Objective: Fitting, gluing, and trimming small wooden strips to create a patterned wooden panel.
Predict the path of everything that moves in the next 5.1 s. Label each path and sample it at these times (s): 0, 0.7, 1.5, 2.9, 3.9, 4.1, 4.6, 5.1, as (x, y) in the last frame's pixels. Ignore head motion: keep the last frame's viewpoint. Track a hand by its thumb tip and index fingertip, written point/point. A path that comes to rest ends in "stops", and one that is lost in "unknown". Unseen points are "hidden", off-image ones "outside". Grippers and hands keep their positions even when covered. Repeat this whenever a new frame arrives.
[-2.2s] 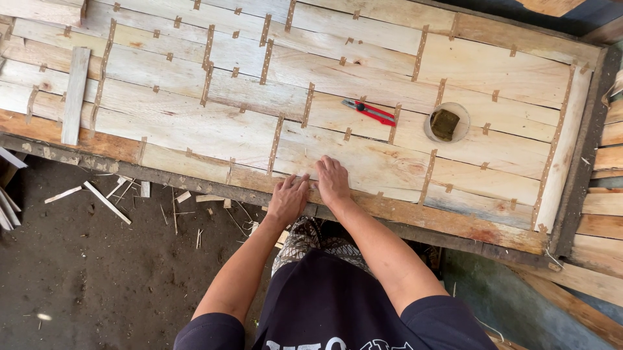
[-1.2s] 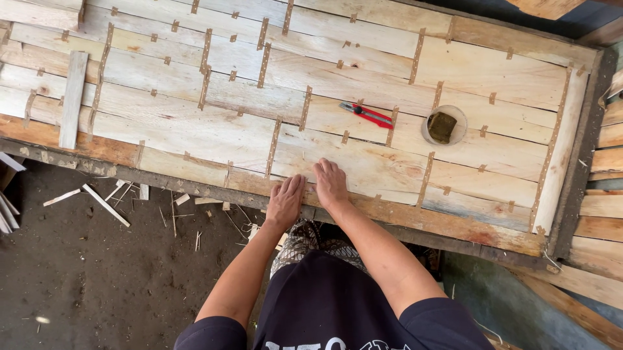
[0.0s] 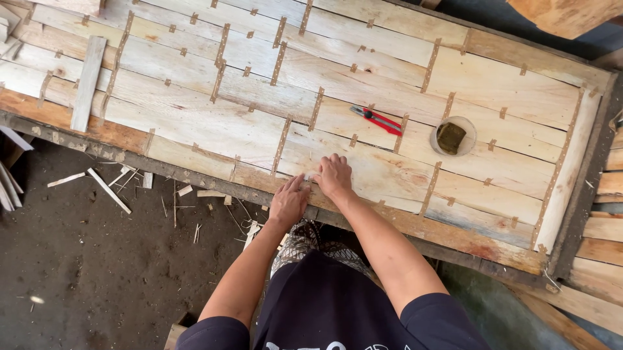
left hand: (308, 196)/(310, 189) (307, 196)/(308, 192) (309, 199)/(298, 202) (317, 199)/(312, 202) (290, 178)/(289, 180) (290, 176)/(289, 178) (281, 173)/(284, 179) (286, 176)/(290, 180)
right hand: (312, 178)/(321, 169) (308, 176)/(322, 169) (310, 191)/(324, 174) (303, 187)/(320, 168) (304, 167)/(318, 160) (305, 161)/(316, 155) (311, 160)/(317, 153) (305, 212)/(301, 211)

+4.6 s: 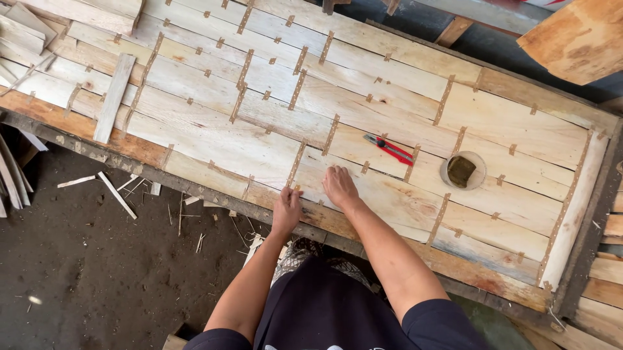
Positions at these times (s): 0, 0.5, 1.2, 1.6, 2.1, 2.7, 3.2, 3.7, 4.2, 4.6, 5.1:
short brown paper tape strip: (297, 190) (300, 193) (303, 199) (320, 204) (371, 222) (372, 219) (379, 215) (387, 210) (389, 208) (404, 200) (445, 201)
left hand: (295, 192)/(297, 198) (299, 195)/(302, 199) (303, 201)/(301, 200) (317, 206)/(312, 200) (368, 224)/(365, 221) (370, 219)/(367, 211) (376, 218)/(371, 216) (384, 211)/(382, 208) (386, 209)/(383, 207) (397, 200)/(390, 202) (444, 202)/(437, 203)
right hand: (323, 181)/(330, 174) (314, 232)/(310, 230) (327, 227)/(323, 205) (342, 223)/(341, 207) (408, 246)/(421, 230) (402, 251)/(420, 228) (408, 247)/(416, 226) (403, 242)/(410, 227) (404, 237)/(409, 227) (461, 208)/(458, 214) (475, 198)/(482, 200)

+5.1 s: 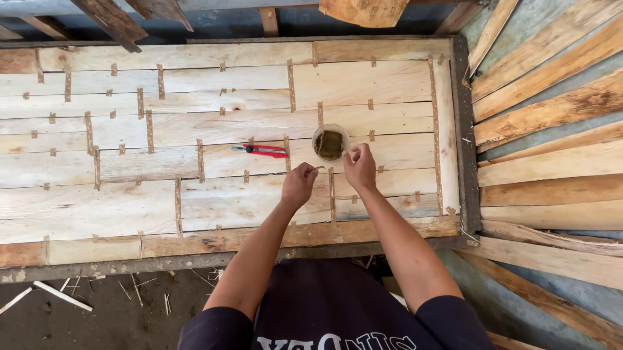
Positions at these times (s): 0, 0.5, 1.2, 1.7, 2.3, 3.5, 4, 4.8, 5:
short brown paper tape strip: (318, 168) (319, 165) (324, 148) (327, 144) (327, 138) (326, 139) (326, 138) (320, 155) (323, 164)
left hand: (317, 170)/(313, 173) (317, 167)/(313, 169) (318, 155)/(311, 147) (320, 149)/(318, 147) (321, 143)/(320, 144) (318, 141)/(315, 140) (320, 142)/(318, 142) (316, 163)/(312, 164) (319, 171)/(316, 173)
right hand: (344, 153)/(352, 152) (325, 162)/(325, 155) (332, 146)/(332, 147) (333, 141)/(333, 142) (337, 142)/(346, 126) (324, 138)/(338, 135) (326, 136)/(338, 134) (344, 137)/(344, 139) (330, 161)/(332, 154)

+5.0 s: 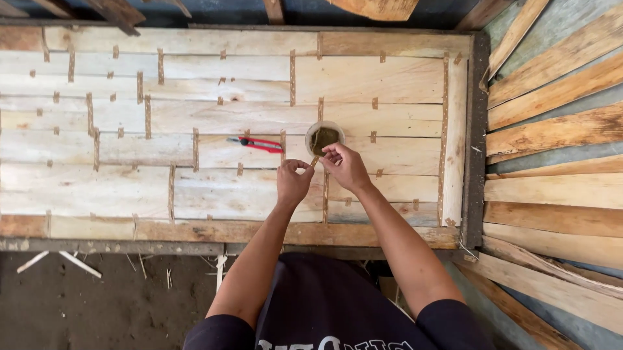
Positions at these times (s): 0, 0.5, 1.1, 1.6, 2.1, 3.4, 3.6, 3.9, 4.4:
short brown paper tape strip: (314, 161) (316, 184) (323, 201) (315, 212) stops
left hand: (311, 168)/(308, 169) (310, 194)/(304, 196) (308, 233)/(305, 207) (298, 233)/(304, 208) stops
right hand: (321, 159)/(324, 152) (323, 179)/(327, 178) (332, 196)/(335, 197) (317, 205)/(322, 209) stops

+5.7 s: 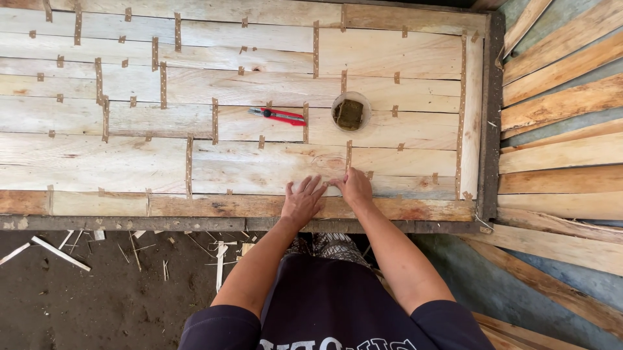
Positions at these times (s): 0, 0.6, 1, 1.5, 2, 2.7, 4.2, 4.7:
left hand: (321, 208)/(325, 184) (320, 210)/(323, 183) (319, 210)/(322, 183) (324, 211)/(326, 184) (323, 210)/(317, 183) (323, 209)/(319, 181) (321, 207)/(315, 179) (321, 209)/(312, 174)
right hand: (329, 183)/(347, 181) (328, 188)/(346, 183) (340, 184)/(347, 183) (331, 185)/(347, 184) (326, 187)/(348, 182) (325, 185)/(344, 177) (317, 186)/(343, 173) (319, 187)/(344, 162)

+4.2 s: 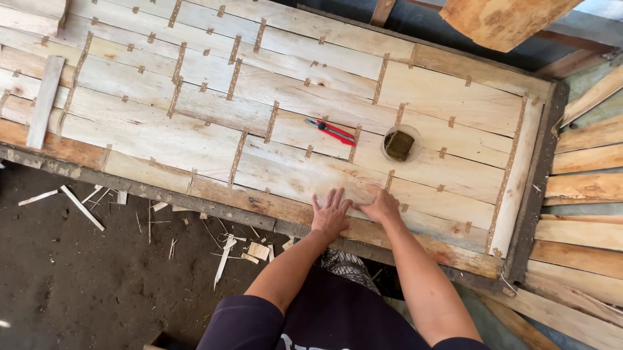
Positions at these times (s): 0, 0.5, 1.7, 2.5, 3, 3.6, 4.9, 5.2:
left hand: (349, 228)/(349, 200) (347, 229)/(348, 194) (348, 232)/(348, 196) (348, 232)/(348, 196) (348, 231)/(348, 196) (357, 212)/(347, 177) (361, 209)/(343, 168) (358, 212)/(346, 164)
right hand: (350, 207)/(376, 200) (350, 208)/(378, 191) (363, 215)/(381, 213) (367, 217)/(381, 214) (364, 212)/(381, 212) (360, 211)/(381, 213) (362, 211)/(381, 211) (367, 212)/(378, 210)

